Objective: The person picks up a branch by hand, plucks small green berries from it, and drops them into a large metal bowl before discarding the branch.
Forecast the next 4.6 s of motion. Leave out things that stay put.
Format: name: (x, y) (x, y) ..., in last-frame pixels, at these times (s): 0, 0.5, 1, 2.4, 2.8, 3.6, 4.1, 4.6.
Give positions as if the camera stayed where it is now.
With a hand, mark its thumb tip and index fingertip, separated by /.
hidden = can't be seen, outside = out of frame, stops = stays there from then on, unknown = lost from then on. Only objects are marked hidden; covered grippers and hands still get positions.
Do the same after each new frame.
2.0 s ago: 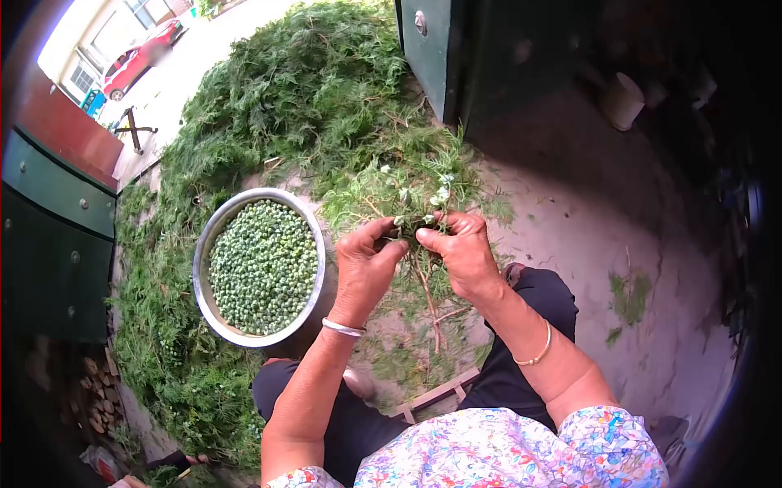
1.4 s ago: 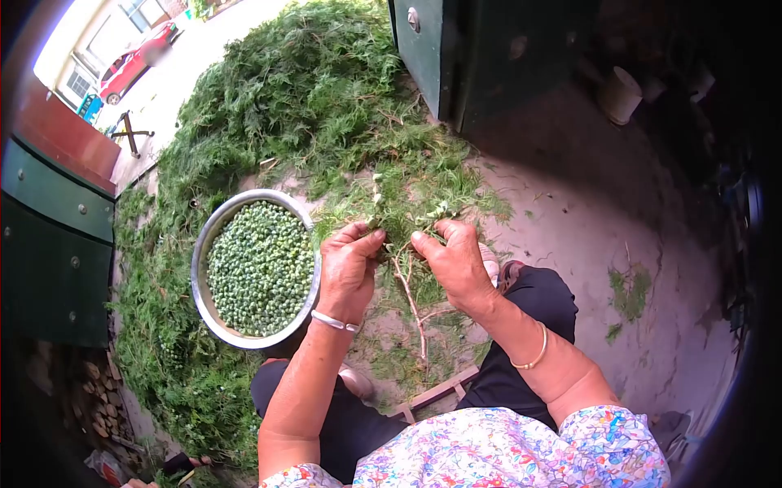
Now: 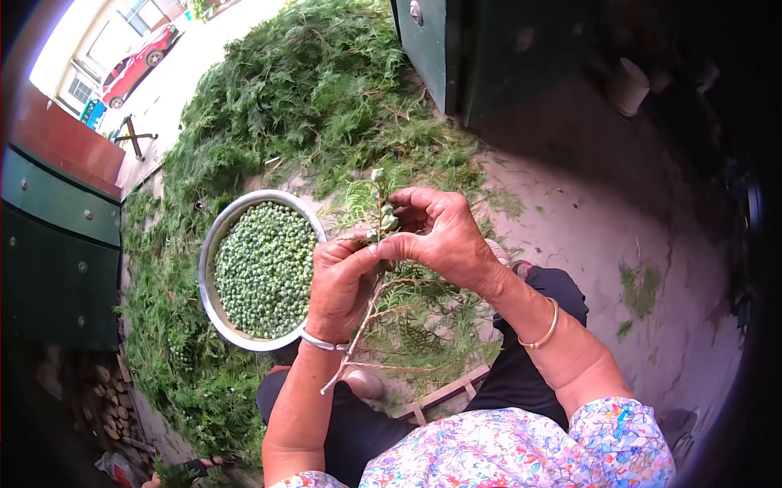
leafy cypress branch with forked stem: (381, 262) (400, 257) (396, 265) (403, 261) (403, 266) (394, 267) (399, 267) (403, 263)
handful of small green berries: hidden hidden hidden (453, 221) (452, 218) (452, 224) (457, 225) (478, 188)
left hand: (379, 250)/(385, 238) (394, 241)/(401, 231) (390, 250)/(393, 248) (394, 255)/(398, 250) (398, 259)/(402, 253) (387, 257)/(392, 249) (395, 259)/(400, 249) (401, 257)/(405, 253)
right hand: (379, 245)/(385, 203) (389, 223)/(403, 202) (407, 202)/(411, 203) (428, 200)/(424, 204) (427, 193)/(422, 195) (427, 193)/(425, 198) (424, 203)/(418, 203) (459, 166)/(457, 171)

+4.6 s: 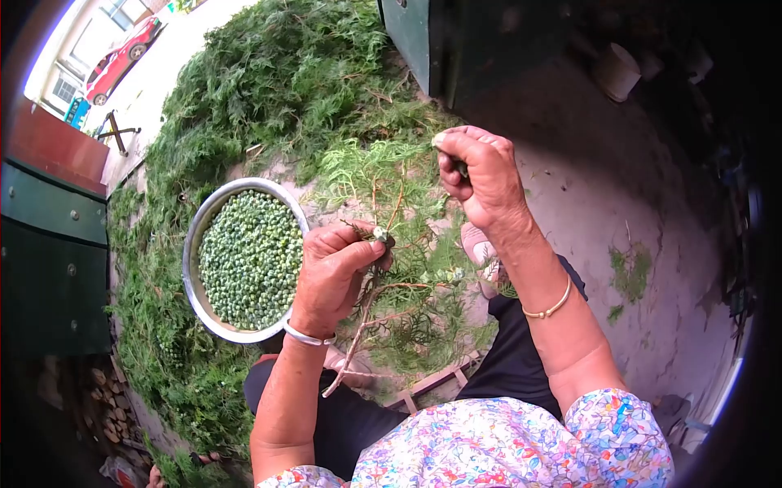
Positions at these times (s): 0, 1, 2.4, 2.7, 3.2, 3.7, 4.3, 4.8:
leafy cypress branch with forked stem: (381, 250) (381, 268) (326, 281) (334, 264) (368, 275) (356, 266) (337, 267) (367, 258)
handful of small green berries: (461, 168) (427, 184) hidden hidden hidden hidden hidden hidden
left hand: (378, 244)/(383, 239) (381, 244)/(385, 247) (308, 240)/(309, 243) (306, 229)/(307, 231) (355, 262)/(350, 228) (333, 235)/(332, 227) (322, 235)/(325, 226) (347, 242)/(350, 224)
right hand: (440, 145)/(438, 151) (411, 159)/(410, 167) (390, 266)/(383, 229) (402, 239)/(397, 228) (373, 220)/(373, 218) (362, 216)/(395, 161) (371, 320)/(358, 305) (388, 204)/(393, 206)

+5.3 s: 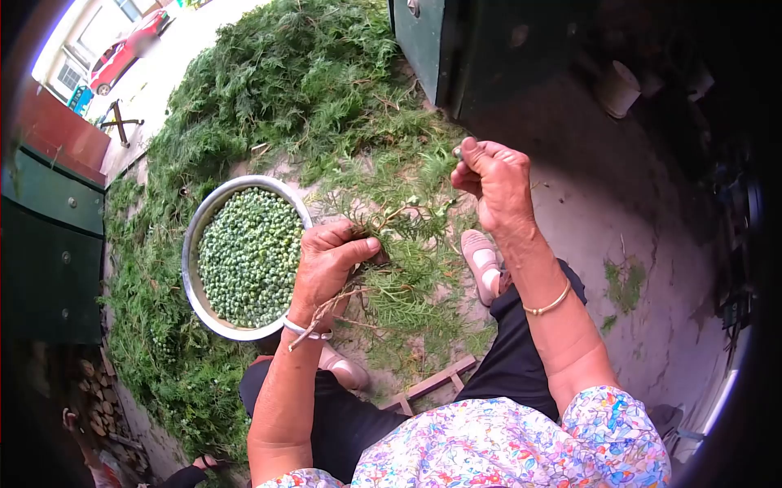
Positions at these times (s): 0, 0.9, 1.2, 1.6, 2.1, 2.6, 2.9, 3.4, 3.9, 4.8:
left hand: (375, 244)/(375, 244) (382, 245)/(380, 248) (364, 246)/(367, 232) (362, 245)/(366, 230) (377, 242)/(383, 226) (377, 243)/(386, 229) (382, 241)/(383, 239) (371, 248)/(372, 244) (375, 244)/(373, 240) (381, 239)/(384, 235)
right hand: (457, 152)/(453, 159) (433, 170)/(437, 172) (450, 177)/(441, 172) (397, 205)/(378, 197) (443, 177)/(384, 183) (398, 198)/(383, 192) (394, 202)/(388, 194) (397, 213)/(386, 201) (426, 197)/(412, 185) (402, 232)/(396, 225)

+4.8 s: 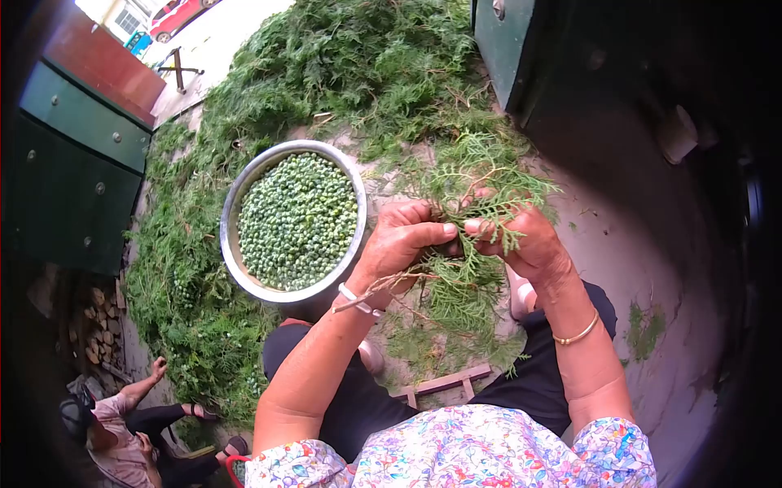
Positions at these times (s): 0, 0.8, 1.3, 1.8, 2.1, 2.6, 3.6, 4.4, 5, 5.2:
leafy cypress branch with forked stem: (464, 244) (436, 279) (401, 275) (393, 216) (406, 208) (441, 223) (418, 251) (476, 256) (473, 263) (455, 281)
left hand: (454, 227)/(456, 224) (442, 255)/(437, 263) (407, 242)/(404, 245) (361, 190)/(364, 188) (367, 183)/(377, 184) (414, 197)/(421, 196) (461, 247)/(447, 198) (460, 237)/(463, 224) (464, 220)/(460, 228) (457, 218)/(462, 224)
right hand: (475, 226)/(468, 217) (378, 125)/(361, 132) (282, 129)/(277, 150) (470, 213)/(467, 228) (502, 203)/(508, 187) (473, 229)/(467, 218) (484, 198)/(471, 186) (482, 215)/(473, 204) (484, 208)/(484, 200) (515, 184)/(512, 178)

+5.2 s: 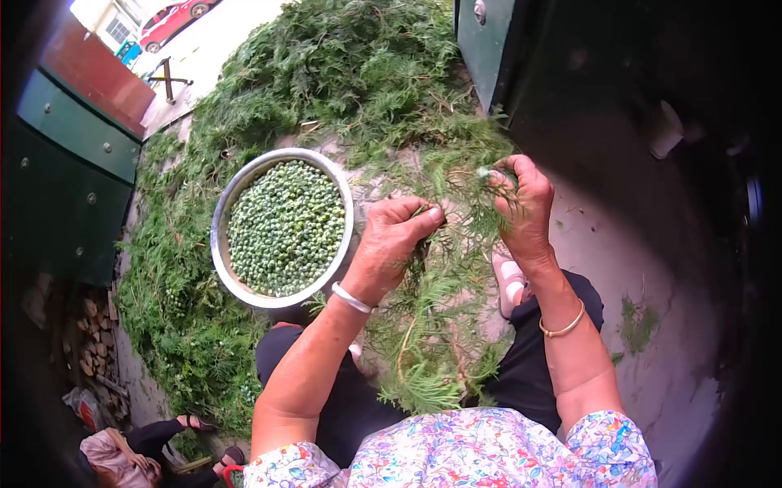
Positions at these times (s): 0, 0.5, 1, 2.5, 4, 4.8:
leafy cypress branch with forked stem: (440, 274) (435, 269) (441, 263) (427, 179) (405, 149) (404, 138)
left hand: (439, 213)/(443, 219) (433, 221)/(436, 226) (435, 218)/(439, 223) (311, 180)/(321, 182) (390, 217)/(393, 210) (365, 233)/(370, 216)
right hand: (494, 179)/(491, 173) (514, 154)/(518, 153) (477, 188)/(477, 188) (463, 204)/(462, 211) (536, 156)/(526, 160) (546, 159)/(539, 163)

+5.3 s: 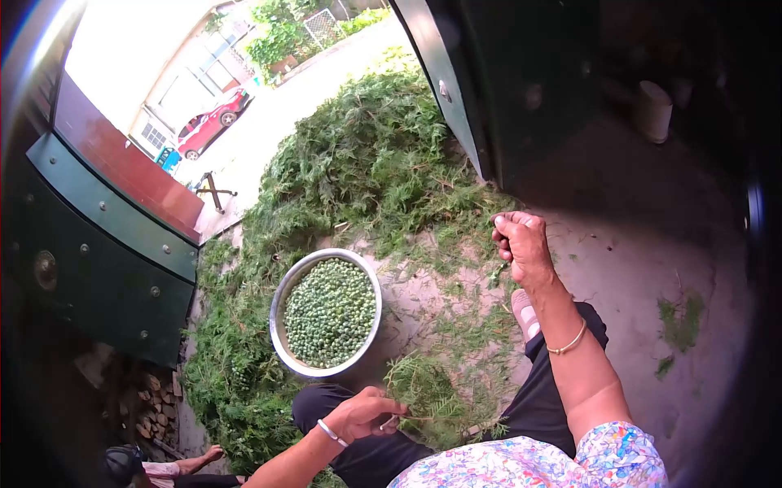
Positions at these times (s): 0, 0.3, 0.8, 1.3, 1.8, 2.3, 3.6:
leafy cypress branch with forked stem: (428, 396) (336, 116) hidden hidden hidden hidden hidden
small cypress sprig with berries: hidden hidden hidden (393, 484) (393, 484) (393, 484) outside
few small green berries: hidden hidden hidden (391, 328) (250, 379) hidden hidden
left hand: (402, 399)/(398, 405) (244, 75)/(253, 101) (276, 355)/(279, 355) (403, 482)/(402, 485) (383, 482)/(383, 482) (385, 481)/(389, 486) outside
right hand: (498, 218)/(494, 222) (491, 224)/(487, 229) (465, 249)/(461, 248) (389, 328)/(386, 321) (244, 377)/(250, 373) (275, 433)/(284, 433) (314, 473)/(319, 471)

